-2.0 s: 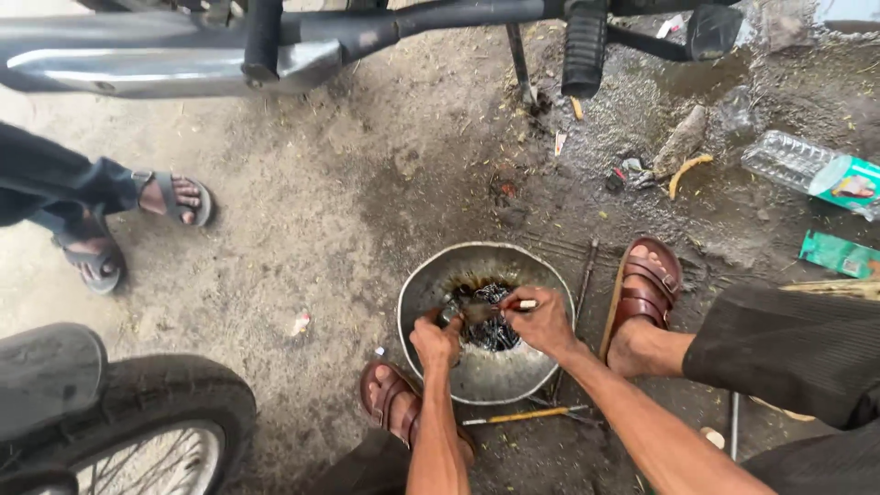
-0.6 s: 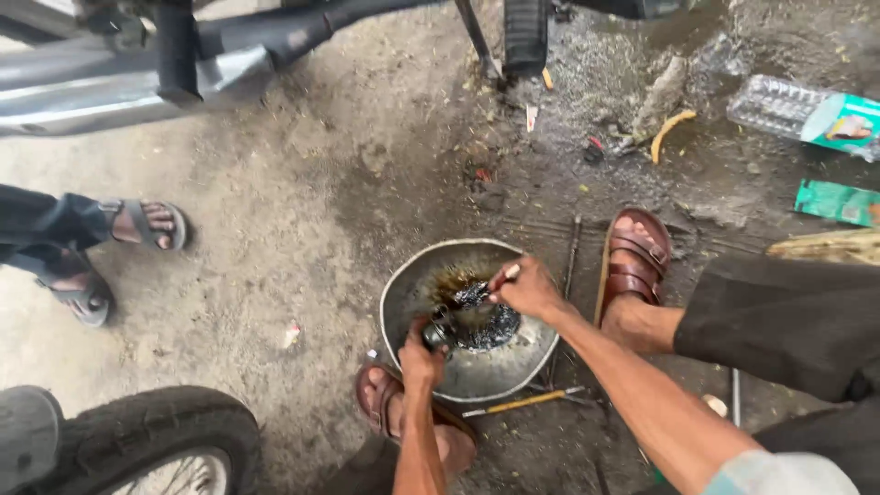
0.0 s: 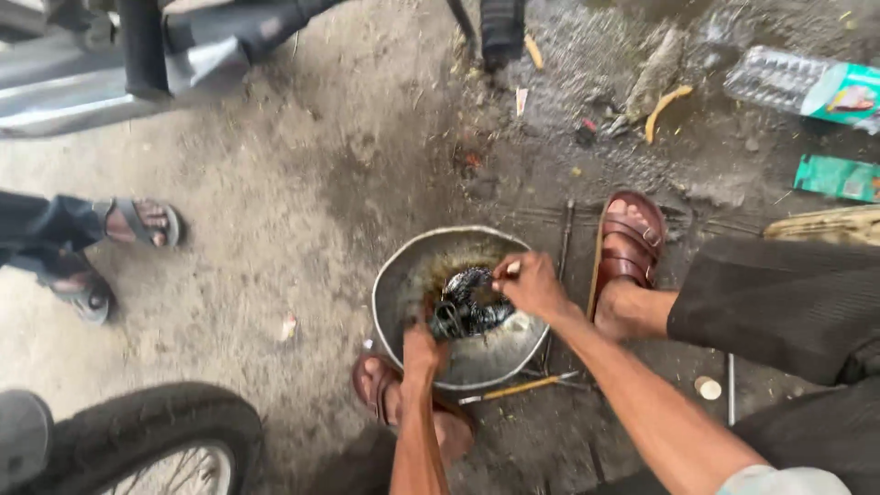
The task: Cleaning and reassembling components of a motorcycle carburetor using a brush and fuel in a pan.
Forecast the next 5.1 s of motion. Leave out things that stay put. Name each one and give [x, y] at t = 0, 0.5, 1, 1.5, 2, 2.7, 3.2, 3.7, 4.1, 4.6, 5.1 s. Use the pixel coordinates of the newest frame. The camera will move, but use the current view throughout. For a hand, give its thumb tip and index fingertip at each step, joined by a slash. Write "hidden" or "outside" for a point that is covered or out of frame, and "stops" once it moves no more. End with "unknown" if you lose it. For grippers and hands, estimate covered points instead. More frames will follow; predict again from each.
dark metal carburetor: [447, 319] [453, 314] [444, 311] [421, 310] [422, 312] [433, 320] [426, 307] [444, 318] [439, 319] [422, 309] [447, 321]
red-handled cleaning brush: [498, 279] [507, 283] [494, 307] [483, 284] [448, 288] [447, 299] [473, 268] [453, 287] [460, 285] [505, 274] [518, 269]
left hand: [443, 344]/[422, 306] [453, 336]/[440, 297] [408, 301]/[414, 290] [411, 319]/[398, 291] [420, 325]/[403, 293] [422, 325]/[406, 296] [437, 323]/[419, 290] [449, 325]/[433, 295] [454, 334]/[427, 295] [410, 304]/[414, 282] [423, 300]/[427, 299]
right hand: [498, 285]/[496, 278] [505, 290]/[508, 283] [494, 307]/[499, 300] [478, 289]/[479, 278] [445, 299]/[443, 290] [444, 306]/[443, 298] [475, 277]/[470, 265] [461, 291]/[447, 290] [464, 292]/[455, 281] [506, 276]/[507, 263] [565, 204]/[577, 175]

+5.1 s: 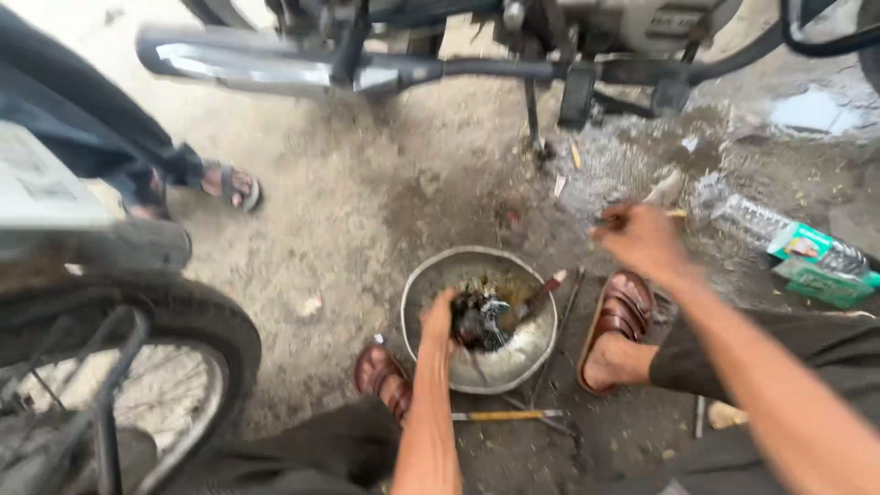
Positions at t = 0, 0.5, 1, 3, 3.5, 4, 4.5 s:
small yellowed plastic bottle: hidden hidden [772, 426] outside [641, 45] [626, 3] outside
left hand: [456, 296]/[454, 303] [453, 296]/[439, 323] [457, 282]/[458, 297] unknown
right hand: [595, 234]/[606, 221] [879, 176]/outside [801, 463]/[827, 449] outside [626, 64]/[666, 10] [614, 9]/outside outside

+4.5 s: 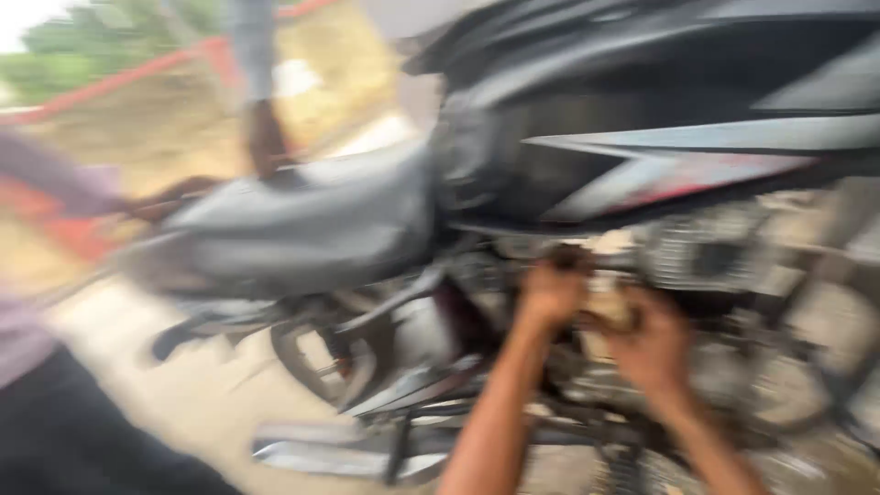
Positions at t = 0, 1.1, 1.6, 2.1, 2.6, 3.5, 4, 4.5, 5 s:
small yellowed plastic bottle: [608, 302] [641, 316] [638, 334] [639, 329] [635, 316] [633, 319] stops
thin grey fuel hose: hidden [653, 255] [628, 257] [632, 257] [643, 261] [649, 254] stops
left hand: [592, 264]/[596, 261] [636, 284]/[633, 278] [617, 280]/[609, 285] [614, 285]/[604, 285] [628, 291]/[624, 289] [643, 276]/[628, 286] stops
right hand: [594, 315]/[622, 288] [623, 328]/[652, 288] [626, 351]/[661, 315] [623, 343]/[648, 304] [619, 332]/[652, 291] [625, 335]/[658, 302] [627, 342]/[655, 307] stops

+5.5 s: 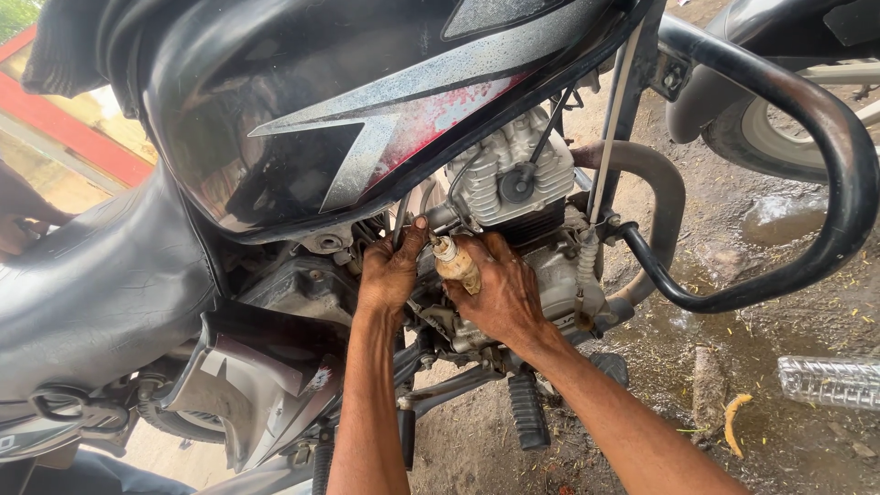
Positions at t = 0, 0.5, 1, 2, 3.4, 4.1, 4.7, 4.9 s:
left hand: [424, 224]/[431, 237] [422, 222]/[430, 236] [423, 221]/[431, 239] [417, 233]/[421, 241] [415, 235]/[417, 251] [419, 234]/[421, 250] [414, 234]/[413, 253] [408, 239]/[406, 259]
right hand: [453, 287]/[459, 241] [452, 288]/[458, 238] [453, 287]/[457, 239] [457, 291]/[464, 246] [469, 298]/[463, 253] [469, 299]/[464, 252] [465, 297]/[462, 251] [459, 304]/[458, 259]

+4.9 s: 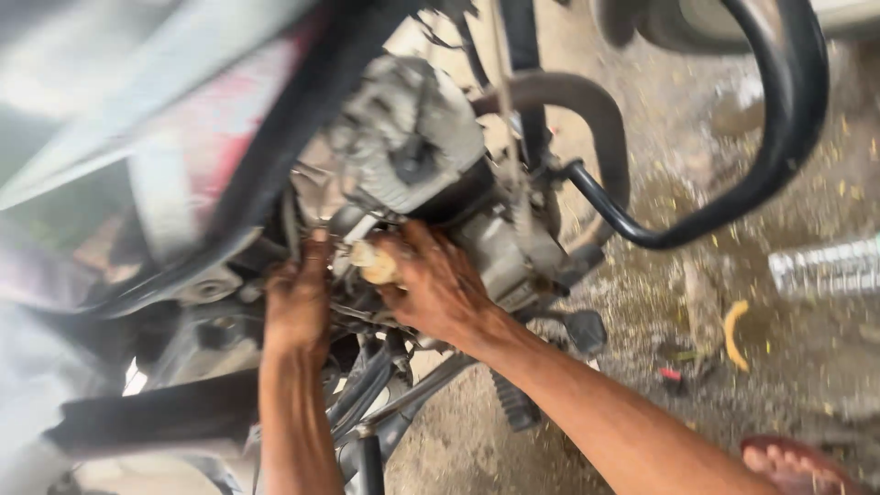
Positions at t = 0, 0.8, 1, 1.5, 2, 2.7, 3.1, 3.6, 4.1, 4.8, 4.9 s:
left hand: [315, 233]/[325, 252] [326, 236]/[344, 237] stops

